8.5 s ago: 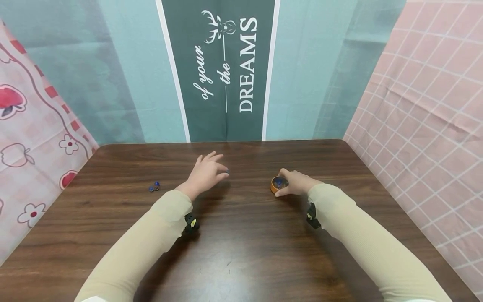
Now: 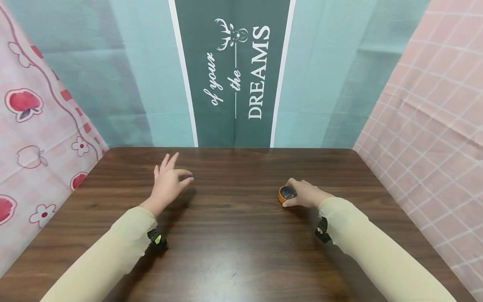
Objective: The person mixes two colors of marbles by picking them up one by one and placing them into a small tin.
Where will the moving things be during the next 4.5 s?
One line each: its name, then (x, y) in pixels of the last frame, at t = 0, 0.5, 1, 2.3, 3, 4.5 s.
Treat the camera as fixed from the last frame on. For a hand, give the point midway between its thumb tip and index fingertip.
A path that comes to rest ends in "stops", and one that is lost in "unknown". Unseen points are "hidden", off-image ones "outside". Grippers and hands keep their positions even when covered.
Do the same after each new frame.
blue marble: (192, 177) (205, 177) hidden (250, 182) (265, 185) (283, 191)
left hand: (194, 180) (209, 180) unknown

